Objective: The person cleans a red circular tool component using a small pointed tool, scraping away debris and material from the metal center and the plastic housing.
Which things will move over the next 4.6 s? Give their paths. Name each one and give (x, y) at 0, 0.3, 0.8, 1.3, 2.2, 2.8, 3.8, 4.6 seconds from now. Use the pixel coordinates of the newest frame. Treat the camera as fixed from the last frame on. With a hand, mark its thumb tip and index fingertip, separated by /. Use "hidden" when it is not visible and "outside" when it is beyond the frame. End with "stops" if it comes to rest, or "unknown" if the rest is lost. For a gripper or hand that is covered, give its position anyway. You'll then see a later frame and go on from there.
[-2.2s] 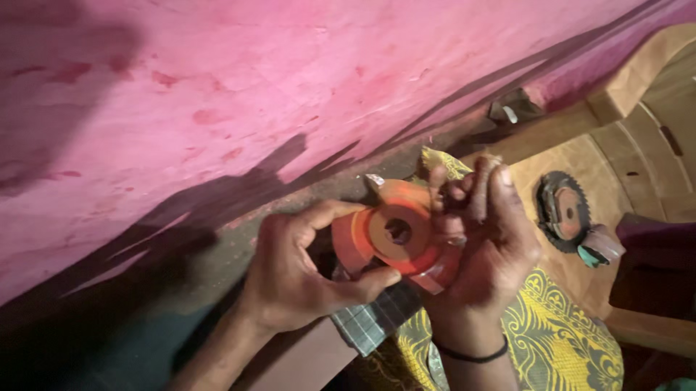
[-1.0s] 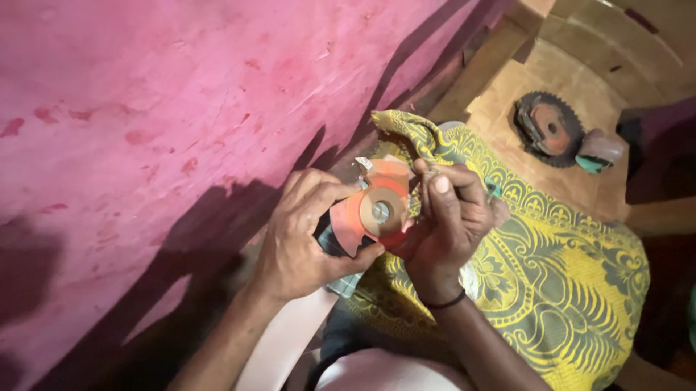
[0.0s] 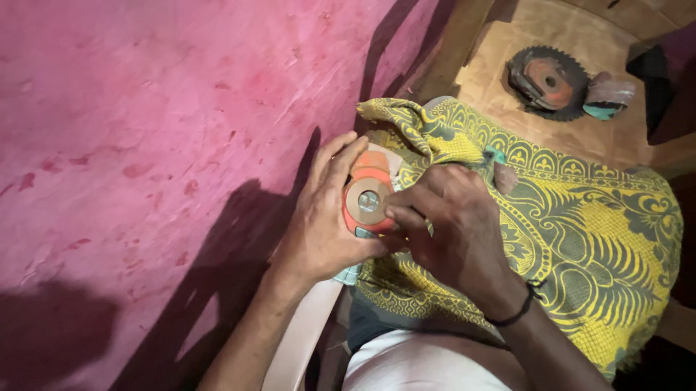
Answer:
small brown scraping tool: (386, 205) (382, 203) (375, 191) (376, 191) (371, 181) (386, 189) hidden hidden
left hand: (388, 244)/(359, 137) (387, 244)/(359, 141) (380, 242)/(359, 147) (378, 240)/(358, 143) (388, 245)/(356, 146) (390, 242)/(358, 143) (380, 227)/(360, 144) (389, 237)/(359, 145)
right hand: (392, 208)/(391, 201) (381, 199)/(386, 191) (379, 206)/(385, 197) (380, 199)/(386, 190) (379, 195)/(386, 189) (383, 190)/(391, 183) (364, 211)/(366, 200) (354, 180)/(358, 170)

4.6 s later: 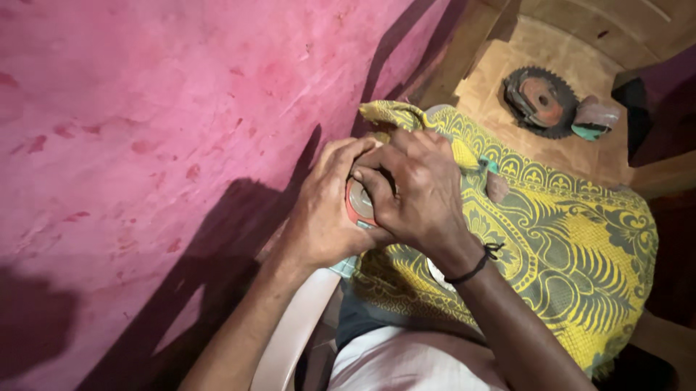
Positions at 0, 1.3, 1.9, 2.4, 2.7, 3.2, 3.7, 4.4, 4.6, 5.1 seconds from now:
left hand: (391, 231)/(368, 138) (389, 232)/(369, 142) (381, 225)/(367, 145) (375, 220)/(367, 140) (384, 230)/(367, 141) (375, 220)/(364, 145) (381, 241)/(337, 129) (375, 241)/(330, 139) (371, 233)/(336, 136) (372, 230)/(339, 136)
right hand: (361, 173)/(366, 163) (356, 186)/(370, 171) (355, 196)/(361, 189) (351, 195)/(356, 185) (357, 188)/(366, 172) (349, 197)/(358, 185) (365, 202)/(373, 191) (352, 213)/(357, 206) (355, 198)/(357, 195) (364, 211)/(368, 201)

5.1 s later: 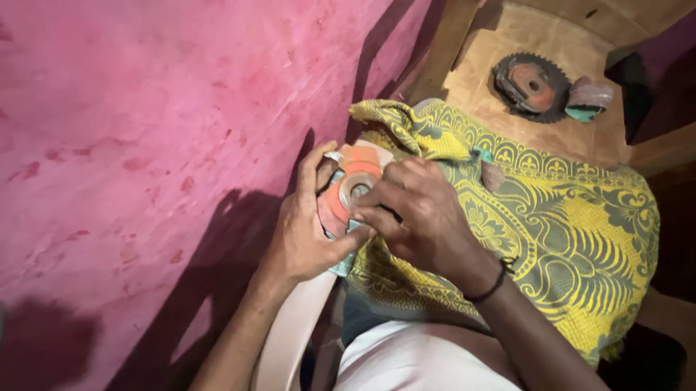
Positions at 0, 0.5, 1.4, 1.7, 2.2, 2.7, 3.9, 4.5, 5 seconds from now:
left hand: (367, 229)/(327, 140) (375, 231)/(335, 144) (375, 231)/(329, 135) (374, 234)/(325, 133) (379, 228)/(330, 138) (379, 233)/(324, 142) stops
right hand: (356, 211)/(359, 202) (355, 201)/(355, 197) (356, 201)/(354, 197) (351, 207)/(355, 198) (345, 195)/(347, 188) (368, 184)/(373, 173) (351, 180)/(352, 168) stops

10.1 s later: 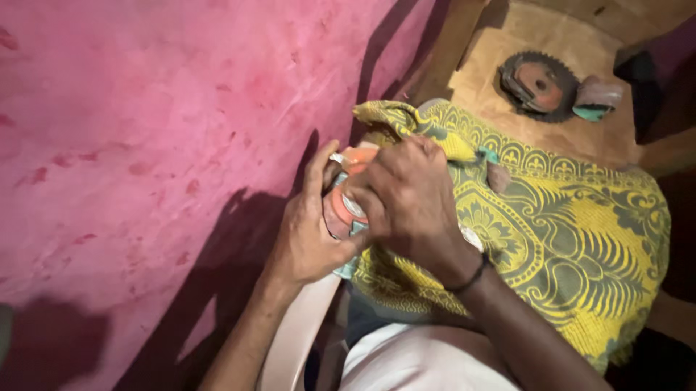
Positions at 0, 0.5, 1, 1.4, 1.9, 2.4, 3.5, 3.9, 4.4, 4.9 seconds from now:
red circular cutter head: (351, 195) (368, 197) (367, 194) (367, 195) (366, 195) stops
small brown scraping tool: hidden (470, 156) (406, 189) (388, 191) (384, 189) (371, 177) (377, 186) (382, 184) (372, 178) (365, 178)
left hand: (378, 227)/(331, 135) (387, 231)/(333, 141) (384, 232)/(329, 137) (391, 238)/(337, 138) (380, 225)/(343, 142) (379, 222)/(345, 143) (388, 227)/(339, 144) stops
right hand: (348, 182)/(346, 172) (479, 144)/(468, 147) (397, 196)/(401, 183) (396, 202)/(388, 186) (384, 191)/(387, 182) (378, 189)/(380, 183) (381, 189)/(384, 185) (382, 187)/(386, 180) (375, 185)/(377, 181) (367, 184)/(369, 177)

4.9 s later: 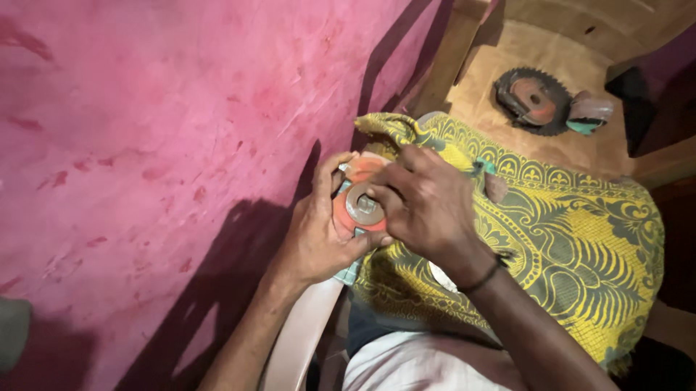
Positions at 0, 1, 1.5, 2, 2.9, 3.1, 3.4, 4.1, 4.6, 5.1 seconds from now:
small brown scraping tool: (370, 187) (365, 180) (406, 186) (384, 197) (365, 185) (378, 197) (372, 187) (361, 178) (376, 195) (376, 197)
left hand: (389, 238)/(347, 155) (379, 230)/(339, 145) (390, 230)/(334, 152) (384, 238)/(334, 148) (389, 241)/(335, 154) (387, 235)/(333, 151) (387, 236)/(335, 151) (391, 236)/(337, 152) (387, 232)/(333, 149) (389, 240)/(335, 155)
right hand: (371, 192)/(374, 185) (369, 189)/(374, 182) (412, 189)/(410, 183) (383, 201)/(387, 191) (371, 194)/(377, 188) (373, 192)/(377, 185) (373, 189)/(376, 181) (368, 193)/(373, 185) (379, 193)/(383, 187) (369, 196)/(375, 186)

